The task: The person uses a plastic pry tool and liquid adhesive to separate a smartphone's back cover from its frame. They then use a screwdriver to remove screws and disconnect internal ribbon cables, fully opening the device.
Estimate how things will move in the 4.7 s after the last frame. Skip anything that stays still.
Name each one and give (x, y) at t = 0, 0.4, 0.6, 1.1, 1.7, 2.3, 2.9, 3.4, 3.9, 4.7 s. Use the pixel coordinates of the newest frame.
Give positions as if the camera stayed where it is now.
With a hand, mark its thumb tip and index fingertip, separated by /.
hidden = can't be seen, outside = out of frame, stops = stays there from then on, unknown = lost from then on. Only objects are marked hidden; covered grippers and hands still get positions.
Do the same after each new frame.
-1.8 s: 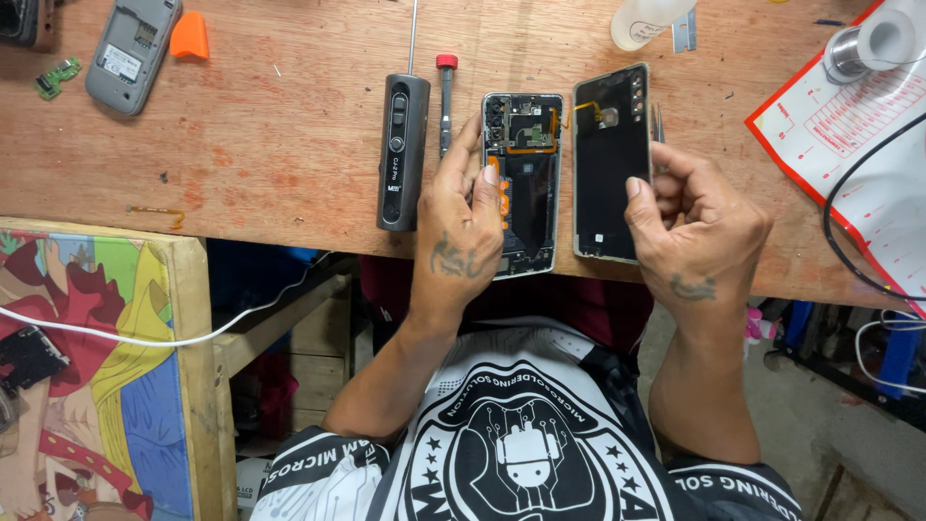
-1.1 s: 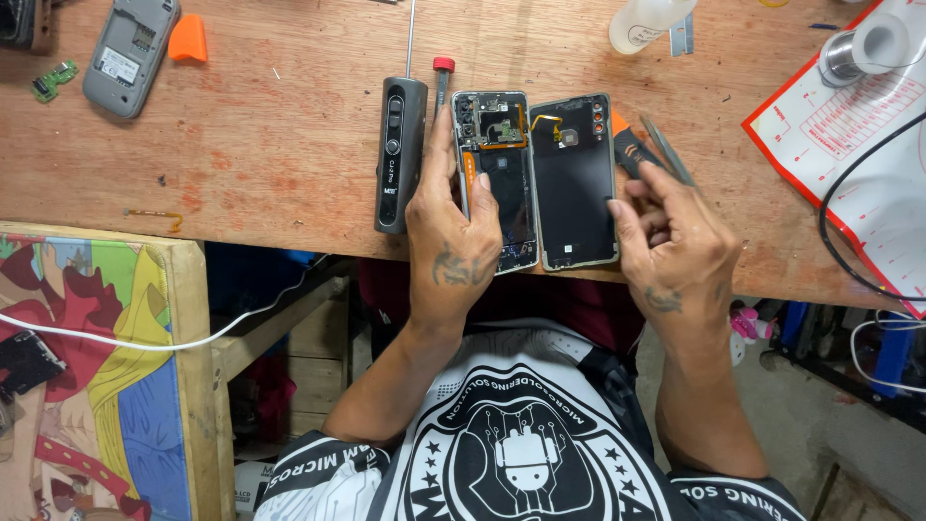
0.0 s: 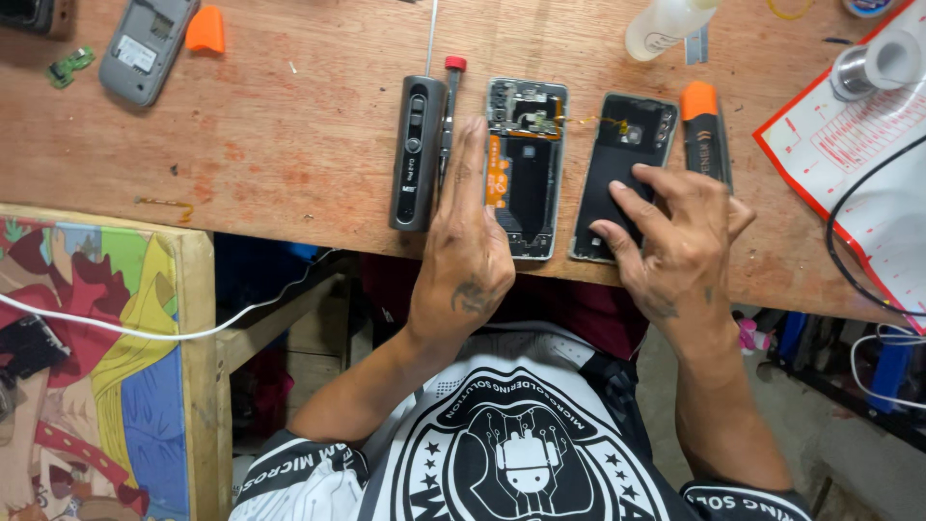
opened smartphone body: (522, 169) (537, 175) (537, 175) (537, 175) (537, 175) (537, 175) (547, 175) (541, 179) stops
red-capped precision screwdriver: (449, 127) (449, 127) (449, 127) (449, 127) (468, 117) (545, 131) (690, 167) (701, 141) (638, 128) (608, 122)
left hand: (481, 222)/(474, 125) (458, 178)/(459, 120) (440, 154)/(425, 102) (469, 178)/(477, 134) (470, 129)/(452, 92) (545, 153)/(526, 136) (578, 198)/(564, 79) (580, 191)/(547, 83) (573, 187)/(539, 79) (576, 185)/(534, 78)
right hand: (587, 231)/(609, 190) (585, 223)/(602, 185) (600, 211)/(616, 183) (632, 214)/(637, 212) (610, 215)/(615, 208) (605, 208)/(621, 185) (681, 159)/(725, 150) (677, 128)/(753, 103) (610, 132)/(675, 68) (582, 121)/(633, 52)

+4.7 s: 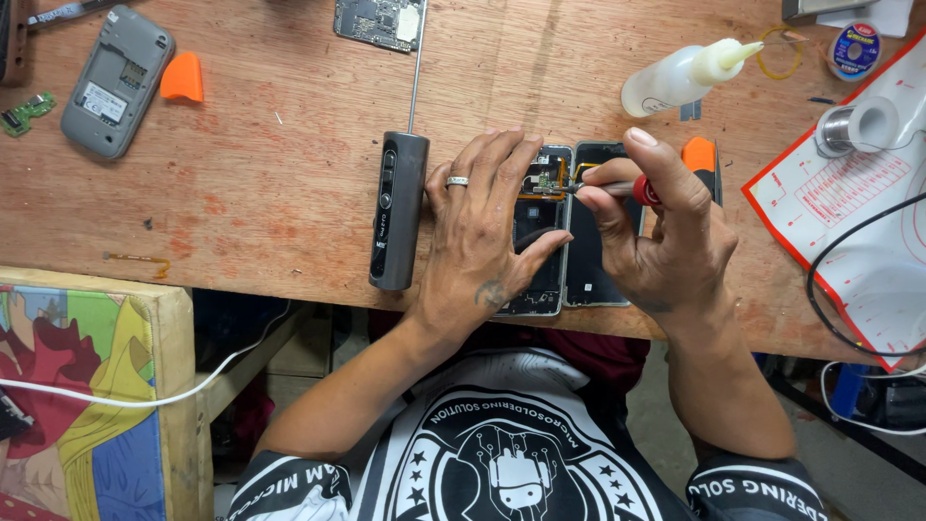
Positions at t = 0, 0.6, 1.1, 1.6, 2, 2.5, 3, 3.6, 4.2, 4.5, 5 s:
red-capped precision screwdriver: (608, 190) (600, 193) (585, 196) (596, 183) (593, 187) (591, 189) (603, 182) (595, 188) (604, 183) (610, 177) (631, 178)
left hand: (570, 242)/(531, 138) (571, 244)/(530, 136) (573, 244)/(531, 137) (569, 244)/(530, 138) (567, 243)/(528, 138) (566, 243)/(529, 135) (567, 243)/(530, 135) (570, 242)/(531, 135) (566, 242)/(532, 137) (561, 232)/(536, 146) (555, 216)/(550, 187)
right hand: (582, 191)/(642, 138) (570, 191)/(625, 141) (558, 194)/(596, 150) (595, 180)/(614, 127) (604, 188)/(611, 142) (583, 205)/(605, 151) (603, 178)/(625, 128) (573, 193)/(610, 137) (582, 200)/(629, 138) (596, 186)/(649, 126) (619, 184)/(693, 110)

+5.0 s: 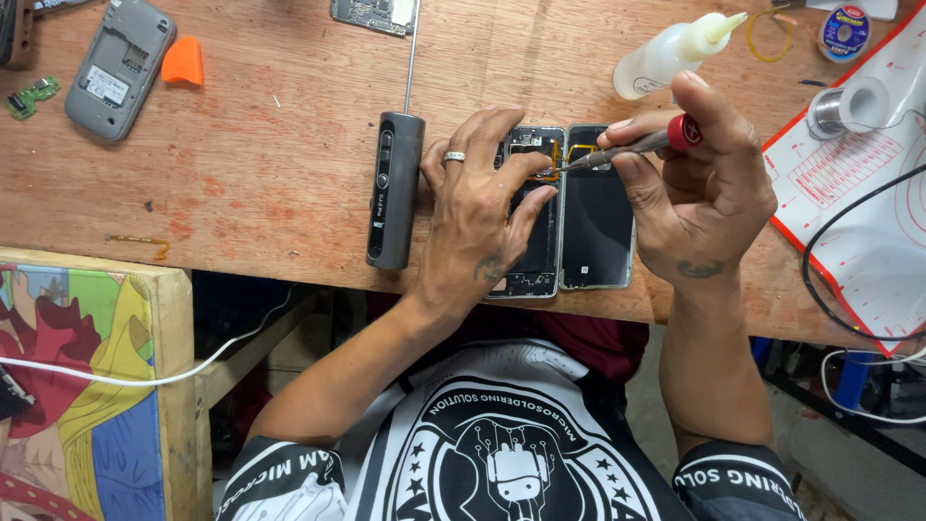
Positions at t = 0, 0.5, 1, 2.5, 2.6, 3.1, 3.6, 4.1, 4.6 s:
red-capped precision screwdriver: (625, 151) (732, 178) (756, 192) (661, 177) (655, 177) (653, 181) (658, 178) (651, 185) (668, 176)
left hand: (552, 196)/(546, 167) (600, 209)/(592, 205) (588, 198)/(590, 194) (562, 197)/(547, 159) (561, 196)/(544, 162) (562, 197)/(542, 162) (560, 199)/(543, 159) (526, 175)/(539, 152) (532, 260)/(532, 244)
right hand: (614, 160)/(684, 82) (724, 186)/(830, 144) (747, 194)/(865, 151) (668, 168)/(706, 172) (661, 169)/(698, 173) (657, 175)/(693, 172) (668, 170)/(694, 163) (634, 179)/(693, 168) (648, 176)/(727, 139)

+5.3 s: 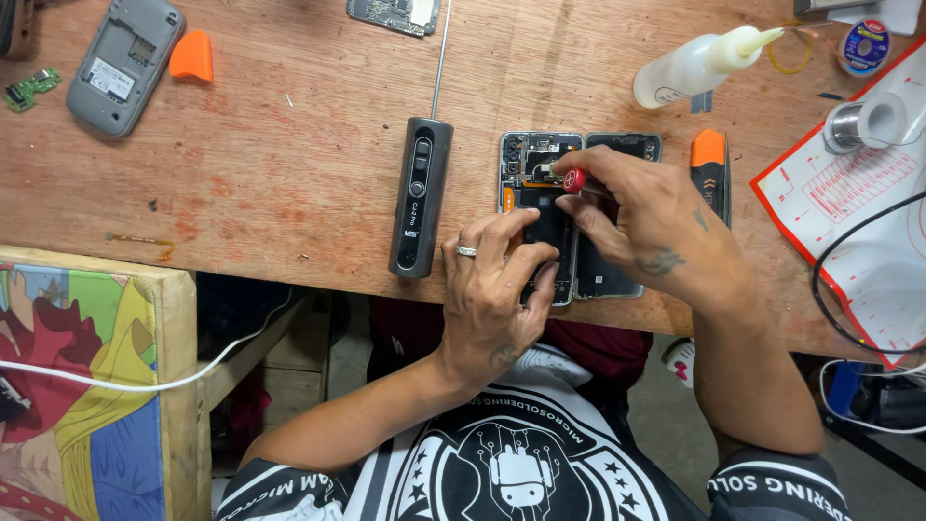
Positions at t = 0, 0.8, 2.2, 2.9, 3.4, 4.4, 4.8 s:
red-capped precision screwdriver: (570, 179) (567, 167) (567, 165) (619, 165) (678, 165) (608, 156) (607, 172)
left hand: (551, 274)/(549, 256) (550, 273)/(548, 255) (552, 273)/(551, 255) (552, 270)/(548, 253) (556, 182)/(564, 172) (561, 188)/(559, 173) (542, 181)/(556, 164)
right hand: (570, 204)/(560, 167) (552, 197)/(576, 171) (554, 180)/(568, 155) (592, 174)/(605, 167) (660, 171)/(649, 178) (596, 158)/(609, 150) (592, 178)/(608, 170)

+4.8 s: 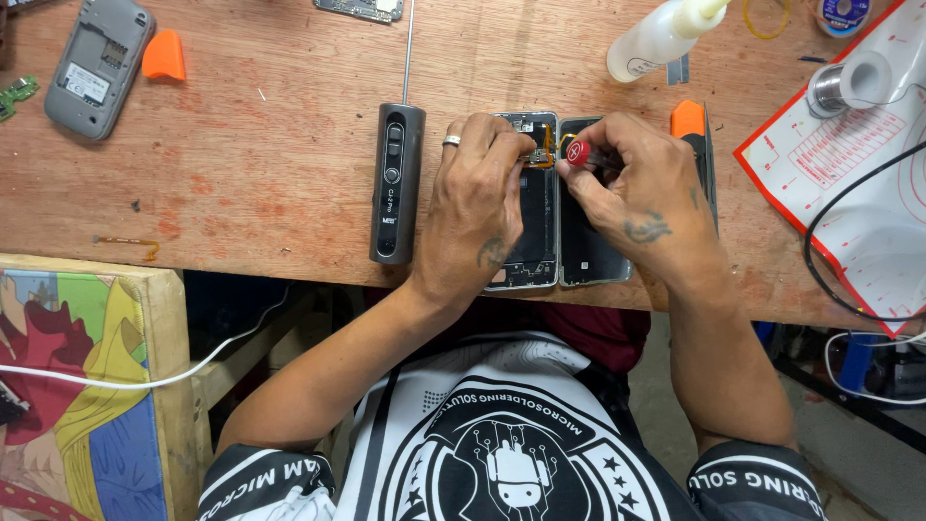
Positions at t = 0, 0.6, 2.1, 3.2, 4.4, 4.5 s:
red-capped precision screwdriver: (583, 155) (715, 157) (645, 166) (643, 178) (641, 162) (645, 160)
left hand: (516, 165)/(529, 147) (525, 203)/(520, 161) (543, 184)/(520, 139) (530, 153)/(517, 141) stops
right hand: (569, 162)/(585, 153) (771, 146)/(702, 163) (646, 160)/(671, 156) (628, 170)/(667, 172) (624, 155)/(666, 150) (629, 153)/(672, 148)

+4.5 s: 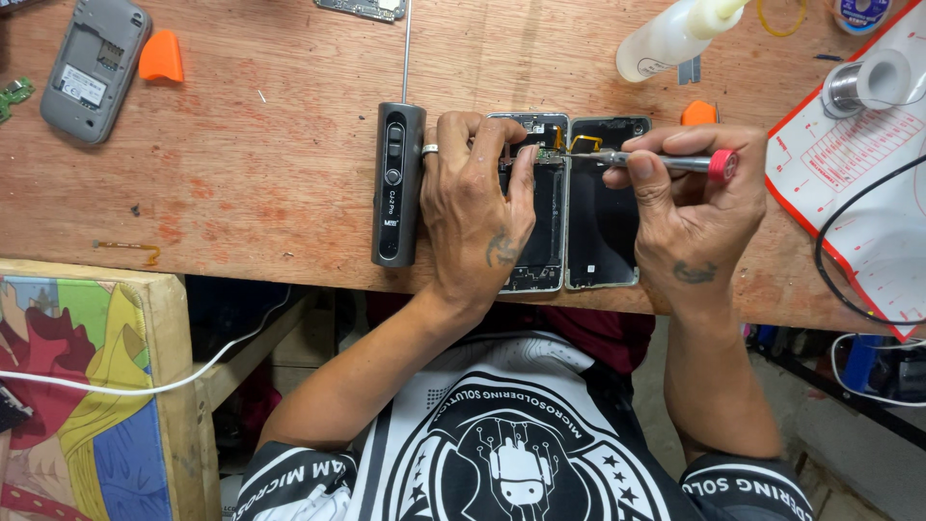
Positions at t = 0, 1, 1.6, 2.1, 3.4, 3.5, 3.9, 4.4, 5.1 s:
red-capped precision screwdriver: (653, 161) (618, 144) (607, 153) (620, 141) (624, 146) (622, 151) (633, 150) (676, 148) (631, 157)
left hand: (530, 154)/(516, 140) (545, 190)/(538, 160) (546, 196)/(537, 163) (545, 194)/(535, 158) (547, 191)/(530, 140) (549, 186)/(533, 149) (554, 173)/(550, 163) (571, 163)/(567, 154) (540, 174)/(541, 155)
right hand: (636, 154)/(681, 148) (591, 144)/(646, 96) (594, 163)/(624, 132) (597, 156)/(639, 103) (604, 152)/(648, 80) (608, 161)/(646, 92) (605, 155)/(668, 84) (644, 148)/(727, 78) (625, 162)/(636, 134)

